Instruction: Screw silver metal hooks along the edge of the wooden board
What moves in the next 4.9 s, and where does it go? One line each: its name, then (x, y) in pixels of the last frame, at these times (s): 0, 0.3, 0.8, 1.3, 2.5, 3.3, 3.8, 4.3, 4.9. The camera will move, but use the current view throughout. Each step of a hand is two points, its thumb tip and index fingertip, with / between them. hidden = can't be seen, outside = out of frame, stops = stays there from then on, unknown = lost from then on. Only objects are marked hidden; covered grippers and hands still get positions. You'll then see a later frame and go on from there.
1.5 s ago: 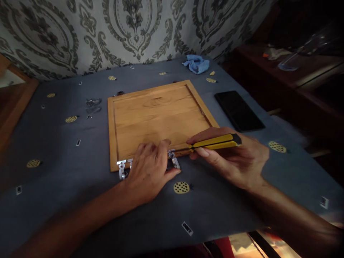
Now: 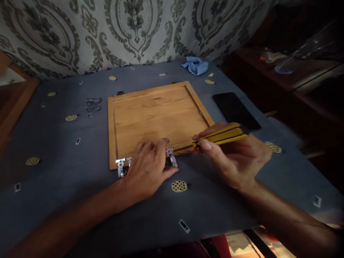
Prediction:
yellow and black screwdriver: (212, 139) (208, 141) (202, 145) (197, 149) (196, 147) (236, 131) (202, 141) (200, 138) (200, 136)
left hand: (174, 167)/(169, 144) (174, 166)/(168, 144) (174, 166)/(168, 145) (175, 166)/(169, 145) (175, 168)/(169, 145) (175, 167)/(169, 145) (175, 167)/(168, 146) (175, 167)/(168, 145) (177, 166)/(176, 154)
right hand: (198, 140)/(200, 140) (193, 145)/(195, 148) (186, 151)/(189, 151) (185, 159)/(184, 148) (187, 155)/(181, 149) (221, 133)/(216, 127) (192, 147)/(188, 141) (190, 146)/(187, 138) (191, 143)/(188, 140)

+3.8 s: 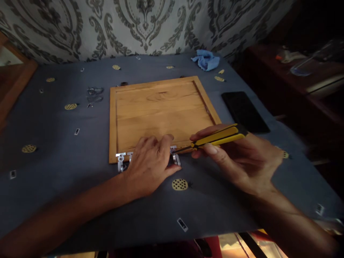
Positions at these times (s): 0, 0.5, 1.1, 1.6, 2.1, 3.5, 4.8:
left hand: (177, 165)/(172, 143) (177, 165)/(172, 142) (183, 165)/(182, 152) unknown
right hand: (201, 146)/(197, 138) (199, 144)/(196, 136) (200, 141)/(196, 137) (198, 141)/(196, 137) (199, 141)/(195, 140) (199, 144)/(195, 136) (193, 150)/(188, 144)

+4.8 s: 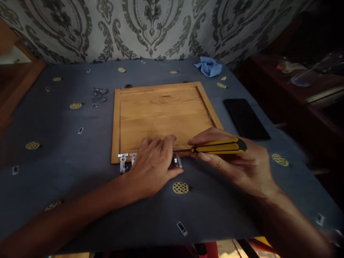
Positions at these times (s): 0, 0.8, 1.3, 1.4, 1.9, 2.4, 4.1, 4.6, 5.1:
yellow and black screwdriver: (211, 148) (229, 149) (215, 143) (214, 143) (209, 145) (209, 146) (204, 135) hidden hidden
left hand: (180, 168)/(174, 144) (180, 167)/(175, 145) (180, 168)/(174, 144) (180, 168)/(174, 144) (180, 168)/(175, 145) (180, 167)/(174, 147) (165, 245)/(161, 246) unknown
right hand: (196, 154)/(191, 148) (207, 147)/(205, 150) (199, 144)/(198, 143) (196, 144)/(197, 143) (193, 147)/(193, 154) (192, 150)/(192, 154) (193, 141)/(194, 134) unknown

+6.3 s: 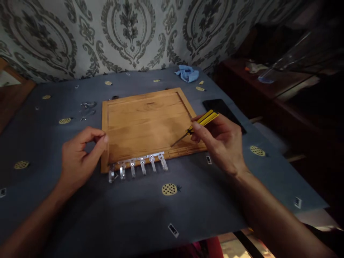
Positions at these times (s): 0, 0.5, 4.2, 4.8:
yellow and black screwdriver: (197, 126) (153, 116) stops
silver metal hook: hidden hidden (93, 104) (144, 180)
left hand: (106, 136)/(106, 140) (85, 121)/(86, 128) (89, 100)/(90, 102) (141, 166)/(145, 167)
right hand: (191, 123)/(193, 122) (174, 117)/(179, 102) unknown

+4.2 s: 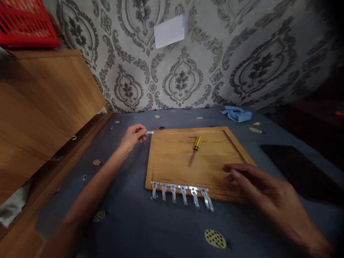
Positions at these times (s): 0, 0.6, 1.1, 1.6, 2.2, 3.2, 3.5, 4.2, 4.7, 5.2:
silver metal hook: (149, 132) (190, 208) (233, 208) (221, 198) (220, 199) stops
left hand: (147, 129)/(147, 130) (188, 194)/(190, 196) (210, 207)/(211, 197) (214, 217)/(208, 194) (217, 217)/(211, 196) (217, 212)/(212, 197) (218, 213)/(212, 198) (215, 207)/(208, 186) (217, 211)/(215, 198) (214, 210)/(214, 197)

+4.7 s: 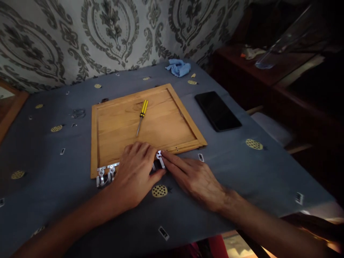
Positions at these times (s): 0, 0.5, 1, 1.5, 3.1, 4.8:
silver metal hook: (161, 159) (161, 160) (168, 157) (169, 155) (168, 155) (183, 163)
left hand: (160, 168)/(157, 158) (159, 168)/(157, 157) (162, 174)/(157, 153) (162, 172)/(158, 155) (119, 129)/(124, 129) (78, 117)/(81, 120)
right hand: (173, 169)/(160, 161) (164, 168)/(162, 171) (172, 163)/(174, 174) (173, 161)/(176, 171) (170, 160)/(174, 171) (188, 169)/(189, 173)

